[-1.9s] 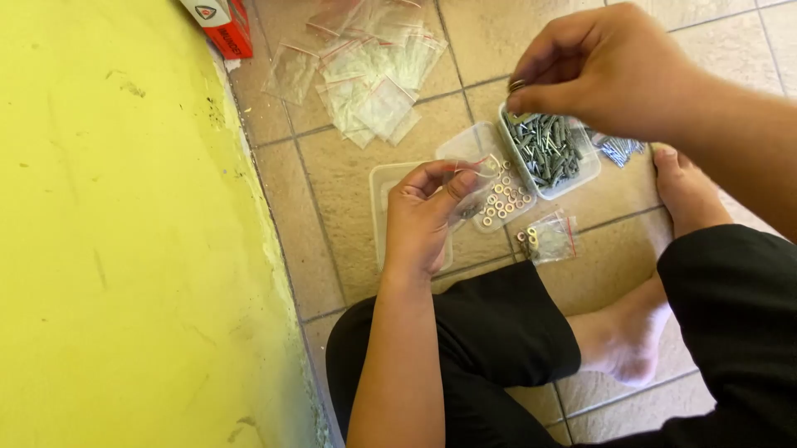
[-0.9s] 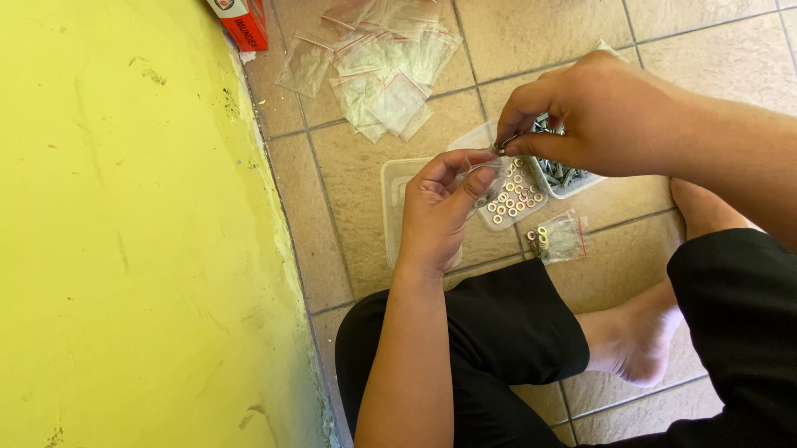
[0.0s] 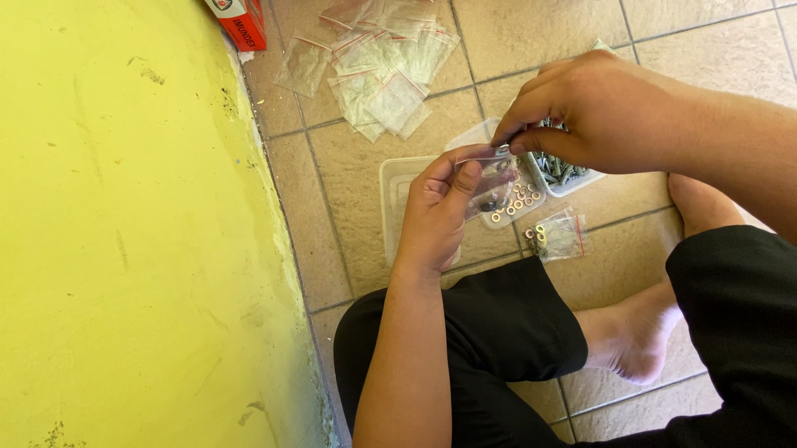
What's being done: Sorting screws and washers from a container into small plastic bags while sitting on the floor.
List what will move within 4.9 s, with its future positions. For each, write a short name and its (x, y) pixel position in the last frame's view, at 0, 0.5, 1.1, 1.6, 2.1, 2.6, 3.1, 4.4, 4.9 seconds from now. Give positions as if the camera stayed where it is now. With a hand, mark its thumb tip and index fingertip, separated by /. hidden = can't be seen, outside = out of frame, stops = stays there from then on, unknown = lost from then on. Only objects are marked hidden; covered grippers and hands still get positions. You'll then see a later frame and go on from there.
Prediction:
clear zip bag with red stripe: (488, 182) (490, 183) (486, 180) (482, 182) (489, 177) (483, 146) (438, 116) (453, 117) (455, 119)
pinch of metal washers: (502, 152) (501, 171) (493, 176) hidden hidden hidden hidden hidden hidden
left hand: (476, 167)/(489, 150) (478, 169)/(491, 150) (480, 171)/(482, 153) (471, 155)/(475, 139) (471, 160)/(489, 144) (501, 186)/(501, 156) (461, 153)/(456, 129) (470, 151)/(466, 127) (469, 153)/(465, 129)
right hand: (529, 145)/(512, 139) (526, 150)/(513, 142) (511, 155)/(509, 141) (503, 159)/(501, 152) (518, 153)/(510, 142) (521, 115)/(513, 89) (514, 198)/(495, 161) (487, 188)/(495, 186) (486, 187)/(493, 184)

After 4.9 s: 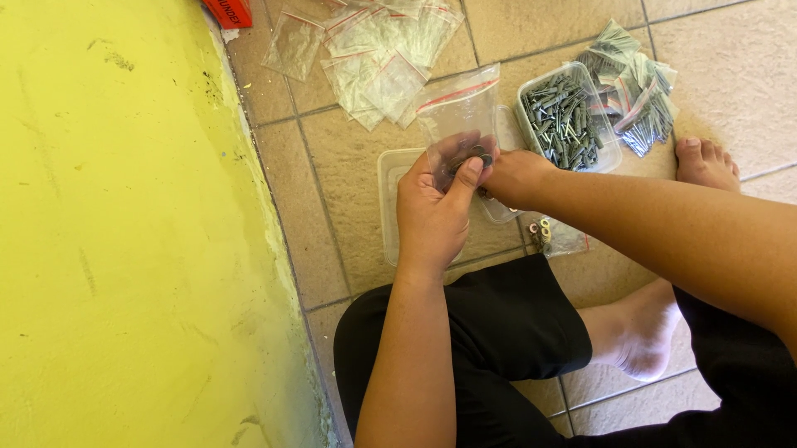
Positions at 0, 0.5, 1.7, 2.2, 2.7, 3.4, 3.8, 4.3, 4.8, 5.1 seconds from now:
clear zip bag with red stripe: (462, 122) (464, 124) (465, 127) (467, 126) (469, 126) (469, 127) (472, 127) (473, 126) (472, 129) (488, 140)
left hand: (477, 159)/(473, 132) (477, 159)/(473, 134) (473, 160)/(471, 134) (475, 160)/(473, 134) (476, 158)/(476, 134) (476, 159)/(476, 134) (476, 160)/(477, 136) (476, 157)/(478, 136) (469, 151)/(479, 135) (478, 160)/(484, 154)
right hand: (488, 186)/(496, 183) (487, 186)/(494, 183) (486, 192)/(491, 186) (488, 196)/(492, 187) (489, 198)/(491, 188) (485, 192)/(486, 181) (488, 206)/(489, 193) (487, 207)/(487, 193) (506, 187)/(505, 171) (573, 80)/(567, 63)

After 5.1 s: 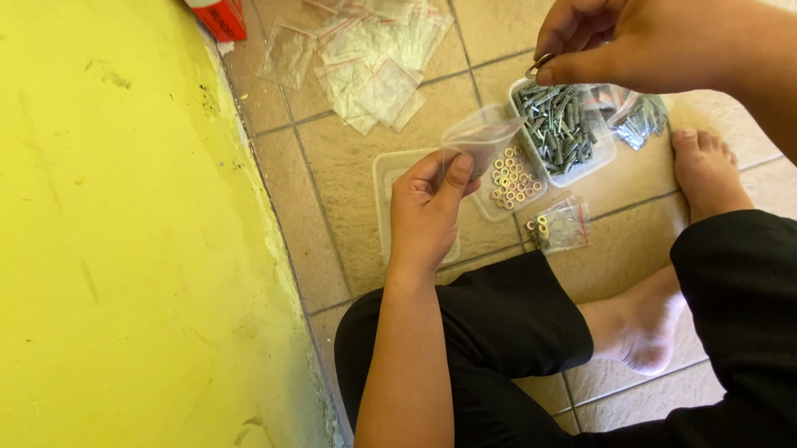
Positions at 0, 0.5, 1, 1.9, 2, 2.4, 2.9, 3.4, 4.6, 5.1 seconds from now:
clear zip bag with red stripe: (476, 142) (484, 155) (486, 157) (489, 151) (488, 151) (491, 157) (488, 158) (485, 162) (492, 163) (481, 153)
pinch of metal washers: (539, 65) (513, 125) (511, 124) (511, 128) (510, 129) (511, 133) (507, 131) (500, 137) (491, 142) hidden
left hand: (466, 162)/(474, 156) (479, 169)/(482, 158) (480, 173)/(483, 162) (480, 172)/(486, 157) (481, 173)/(487, 160) (484, 175)/(484, 158) (478, 174)/(483, 160) (477, 172)/(485, 161) (483, 173)/(489, 158) (491, 181)/(488, 152)
right hand: (555, 79)/(549, 63) (540, 131)/(529, 118) (538, 128)/(531, 113) (539, 123)/(523, 122) (538, 127)/(523, 122) (538, 133)/(531, 119) (525, 134)/(517, 112) (520, 143)/(513, 118) (514, 136)/(505, 121) (515, 125)/(504, 113)

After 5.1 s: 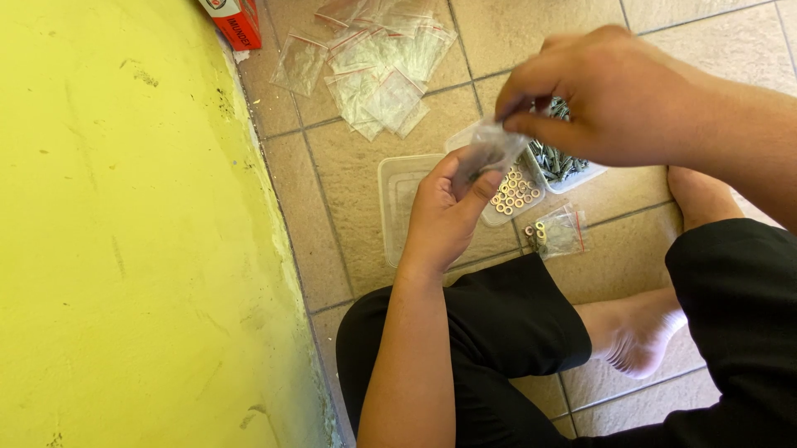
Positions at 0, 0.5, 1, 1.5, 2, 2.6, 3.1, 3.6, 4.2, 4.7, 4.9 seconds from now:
clear zip bag with red stripe: (491, 152) (495, 120) (487, 141) (445, 122) (455, 121) (462, 121) stops
left hand: (500, 179)/(497, 151) (487, 169)/(485, 155) (507, 187)/(496, 146) (454, 143)/(447, 120) (462, 145)/(450, 121) (469, 148)/(455, 120) (471, 149)/(457, 122) stops
right hand: (525, 125)/(515, 113) (529, 83)/(517, 55) (516, 107)/(500, 69) (516, 193)/(498, 179) (509, 172)/(504, 170) (505, 165)/(503, 166) (507, 170)/(502, 171) (504, 171)/(499, 170) (496, 168)/(490, 166) stops

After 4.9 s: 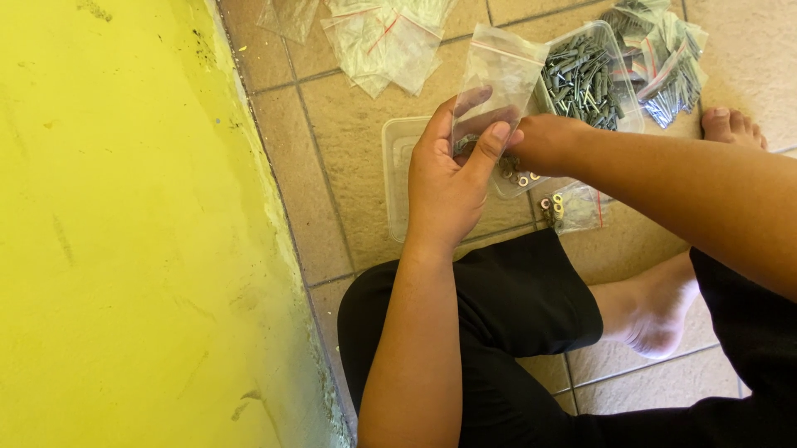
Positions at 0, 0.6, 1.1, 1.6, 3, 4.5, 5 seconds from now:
clear zip bag with red stripe: (497, 87) (498, 89) (500, 87) (502, 85) (519, 108) (511, 124) (520, 127)
pinch of metal washers: hidden hidden hidden hidden (549, 39) (514, 87) (526, 90)
left hand: (504, 127)/(485, 91) (500, 127)/(484, 91) (462, 108)/(490, 85) (462, 107)/(493, 87) (508, 126)/(516, 109) (517, 138)/(521, 114) (502, 129)/(525, 100)
right hand: (519, 144)/(511, 140) (517, 152)/(509, 146) (515, 159)/(506, 151) (518, 161)/(510, 151) (564, 55)/(553, 19) (536, 96)/(527, 59) (546, 97)/(544, 73)

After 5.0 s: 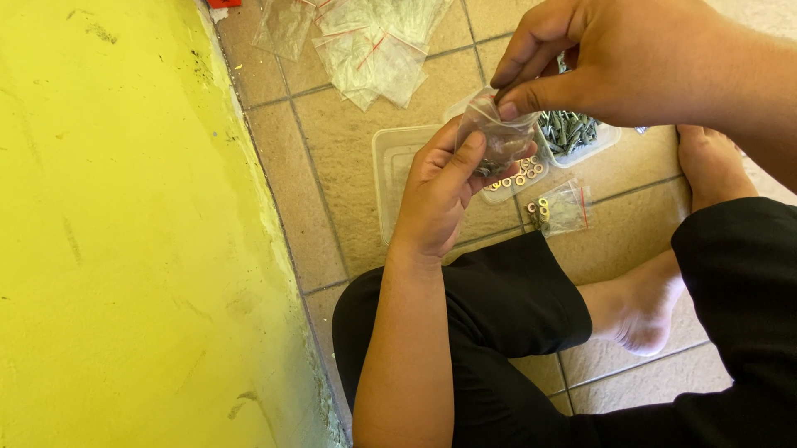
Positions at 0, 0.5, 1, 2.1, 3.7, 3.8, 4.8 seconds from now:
clear zip bag with red stripe: (497, 137) (491, 134) (489, 81) (492, 98) (513, 115) (514, 108) (507, 109)
pinch of metal washers: (499, 102) (497, 120) hidden hidden hidden hidden hidden
left hand: (479, 140)/(500, 111) (467, 129)/(500, 106) (482, 138)/(484, 118) (511, 154)/(496, 122) (510, 152)/(533, 144) (510, 152)/(534, 131) (480, 140)/(517, 119)
right hand: (518, 109)/(515, 86) (523, 109)/(515, 83) (539, 48)/(536, 23) (533, 62)/(525, 35) (531, 62)/(520, 39) (531, 57)/(523, 37) (684, 113)/(679, 114)

